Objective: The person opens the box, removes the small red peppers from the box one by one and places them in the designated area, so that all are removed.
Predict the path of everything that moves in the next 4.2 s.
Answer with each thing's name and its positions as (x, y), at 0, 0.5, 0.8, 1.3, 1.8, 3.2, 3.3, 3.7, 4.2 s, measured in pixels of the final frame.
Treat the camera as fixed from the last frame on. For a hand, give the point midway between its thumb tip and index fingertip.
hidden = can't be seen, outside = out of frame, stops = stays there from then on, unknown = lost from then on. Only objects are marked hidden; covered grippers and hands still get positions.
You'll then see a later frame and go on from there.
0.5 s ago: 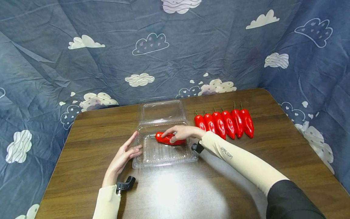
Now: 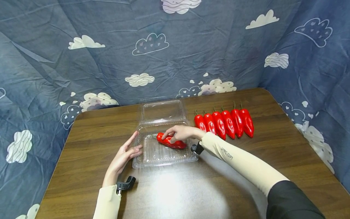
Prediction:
red pepper: (171, 141) (172, 139) (176, 134) (193, 125) (205, 123) (228, 118) (229, 118) (235, 115) (241, 114)
right hand: (173, 140) (173, 138) (176, 131) (194, 121) (207, 118) (229, 111) (230, 111) (236, 109) (243, 108)

